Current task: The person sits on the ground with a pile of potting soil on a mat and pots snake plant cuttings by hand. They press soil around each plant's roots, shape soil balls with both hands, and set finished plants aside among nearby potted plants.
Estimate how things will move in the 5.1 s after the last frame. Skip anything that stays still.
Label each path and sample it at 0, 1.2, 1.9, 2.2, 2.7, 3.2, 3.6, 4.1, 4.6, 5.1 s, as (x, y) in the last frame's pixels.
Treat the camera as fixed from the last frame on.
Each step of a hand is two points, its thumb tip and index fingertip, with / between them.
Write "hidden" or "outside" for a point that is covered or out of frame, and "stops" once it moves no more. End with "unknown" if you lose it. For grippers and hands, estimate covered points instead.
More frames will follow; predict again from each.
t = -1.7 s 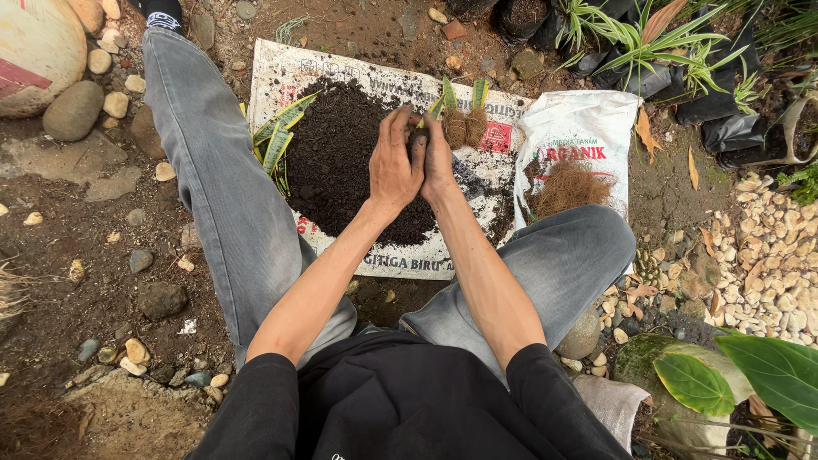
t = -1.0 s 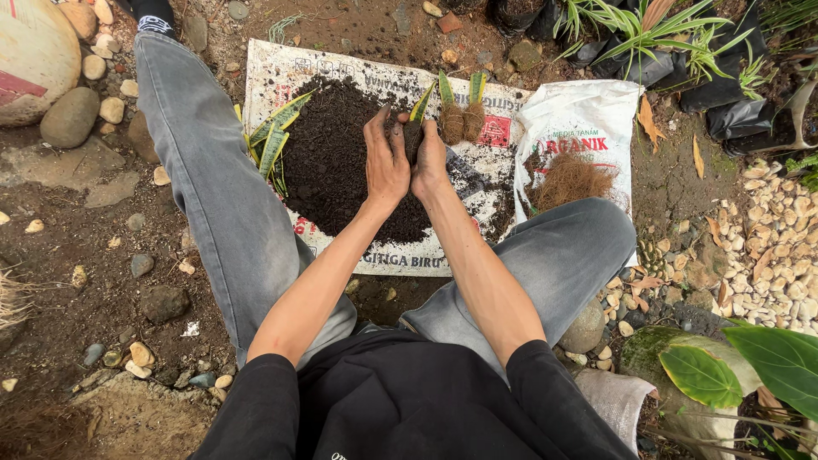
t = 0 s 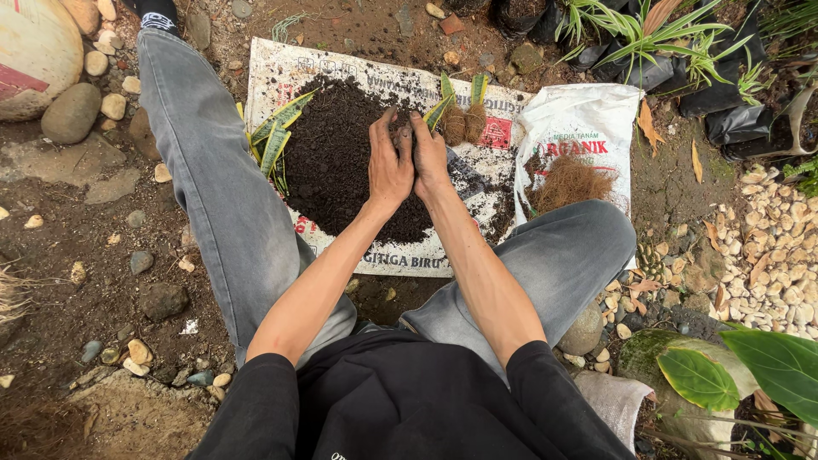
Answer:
left hand: (406, 130)/(391, 109) (402, 129)/(391, 109) (392, 125)/(383, 106) (399, 128)/(389, 109) (409, 130)/(407, 110) (408, 131)/(409, 122) (408, 130)/(405, 120) (409, 132)/(405, 118) (363, 119)/(374, 108) (392, 127)/(387, 107)
right hand: (415, 112)/(406, 122) (407, 114)/(402, 109) (412, 119)/(399, 113) (411, 113)/(408, 111) (418, 113)/(408, 112) (419, 116)/(405, 112) (415, 117)/(402, 115) (412, 120)/(405, 115) (396, 122)/(395, 117) (406, 122)/(398, 114)

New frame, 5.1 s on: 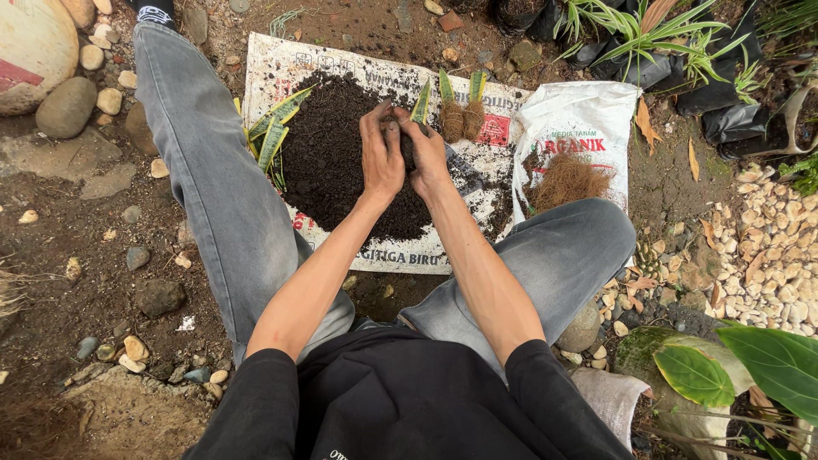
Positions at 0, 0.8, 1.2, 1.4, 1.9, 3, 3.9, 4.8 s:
left hand: (390, 122)/(385, 102) (409, 129)/(411, 110) (408, 128)/(411, 113) (407, 128)/(411, 120) (413, 129)/(409, 114) (408, 127)/(409, 120) (414, 131)/(396, 104) (406, 128)/(395, 104)
right hand: (405, 118)/(397, 110) (416, 116)/(409, 109) (419, 115)/(411, 115) (426, 113)/(407, 110) (421, 116)/(404, 106) (428, 120)/(409, 108) (413, 113)/(412, 100) (409, 115)/(407, 106)

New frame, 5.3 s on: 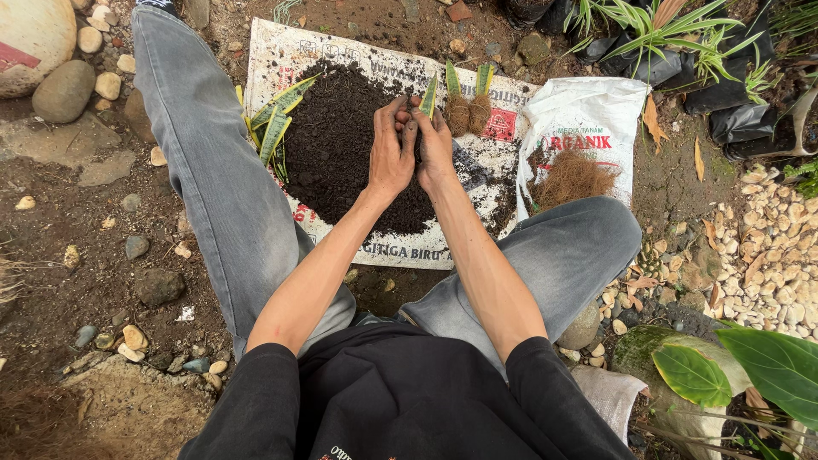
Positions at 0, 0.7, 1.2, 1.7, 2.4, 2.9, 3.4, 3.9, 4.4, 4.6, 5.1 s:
left hand: (414, 122)/(402, 97) (412, 122)/(405, 99) (412, 125)/(410, 100) (411, 123)/(406, 102) (411, 123)/(406, 102) (410, 122)/(403, 100) (411, 122)/(402, 101) (411, 122)/(406, 112) stops

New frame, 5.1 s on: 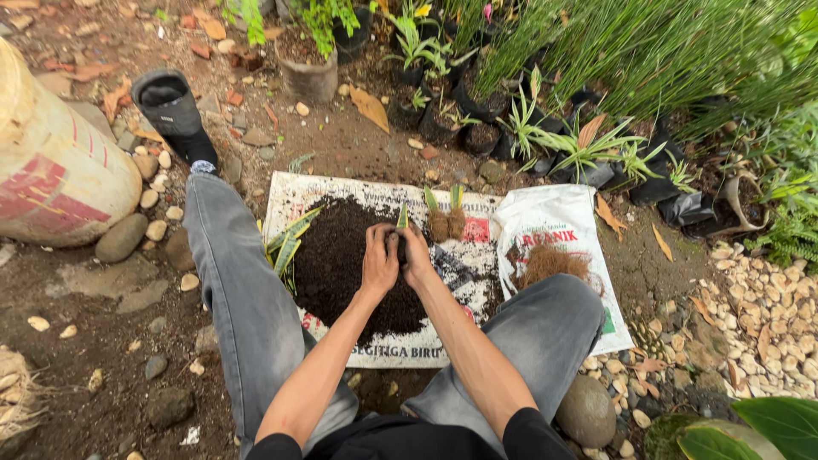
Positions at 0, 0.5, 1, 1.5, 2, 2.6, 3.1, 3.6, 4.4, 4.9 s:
snake plant cutting with dark soil ball: (400, 244) (401, 246) (401, 245) (399, 247) (403, 245) (370, 235) (355, 240) (354, 245) (383, 251) (397, 251)
left hand: (394, 234)/(392, 229) (395, 237)/(391, 234) (395, 238)/(393, 232) (393, 237)/(389, 234) (396, 236)/(383, 222) (378, 229)/(378, 228) (343, 226)/(357, 227) (356, 231)/(350, 230) (376, 234)/(386, 234) (386, 230)/(402, 239)
right hand: (398, 226)/(400, 219) (399, 230)/(400, 225) (397, 228)/(401, 224) (396, 228)/(400, 223) (400, 229)/(411, 220) (402, 215)/(391, 213) (383, 282)/(385, 259) (395, 285)/(387, 265) (389, 243)/(390, 235) (403, 242)/(405, 233)

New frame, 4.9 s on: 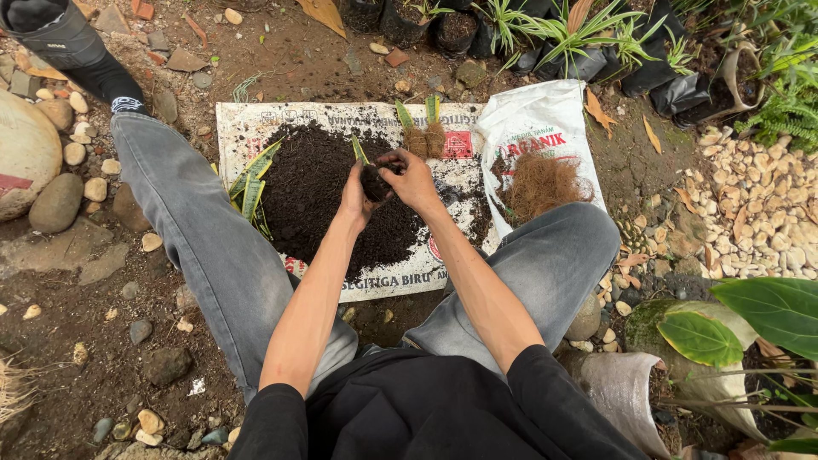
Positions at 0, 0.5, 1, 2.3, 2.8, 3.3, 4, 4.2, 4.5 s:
snake plant cutting with dark soil ball: (373, 180) (368, 182) (367, 181) (374, 181) (389, 178) (393, 173) (404, 167) (412, 156) (413, 151)
left hand: (358, 157)/(378, 165) (354, 159)/(373, 166) (351, 154)/(377, 159) (351, 161)/(383, 169) (393, 170)/(366, 144) (398, 176)/(377, 146) (412, 177)/(395, 146) (415, 164)/(389, 136) (404, 151)/(368, 131)
right hand: (379, 170)/(379, 158) (373, 164)/(380, 157) (370, 167)/(372, 158) (391, 142)/(378, 151) (381, 158)/(372, 156) (388, 148)/(385, 154) (400, 141)/(388, 144) (403, 122)/(395, 125) (404, 104)/(404, 110)

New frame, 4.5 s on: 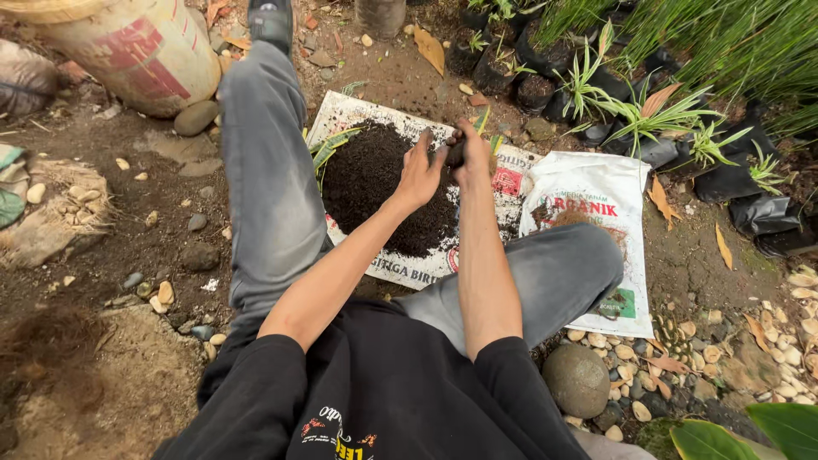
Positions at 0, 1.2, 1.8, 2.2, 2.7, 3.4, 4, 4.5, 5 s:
snake plant cutting with dark soil ball: (456, 151) (378, 171) (404, 169) (408, 159) (412, 154) (435, 136) (423, 138) (423, 142) (426, 149)
left hand: (447, 144)/(426, 125) (380, 150)/(387, 168) (399, 140)/(418, 158) (401, 127)/(426, 145) (404, 123)/(429, 138) (440, 135)/(429, 105) (420, 163)/(419, 97) (419, 167)/(424, 98) (418, 172)/(426, 113)
right hand: (460, 108)/(459, 115) (409, 230)/(425, 218) (425, 153)/(430, 147) (415, 153)/(420, 139) (430, 118)/(449, 125) (437, 111)/(432, 107) (432, 108)/(424, 120) (427, 121)/(426, 124) (430, 129)/(427, 132)

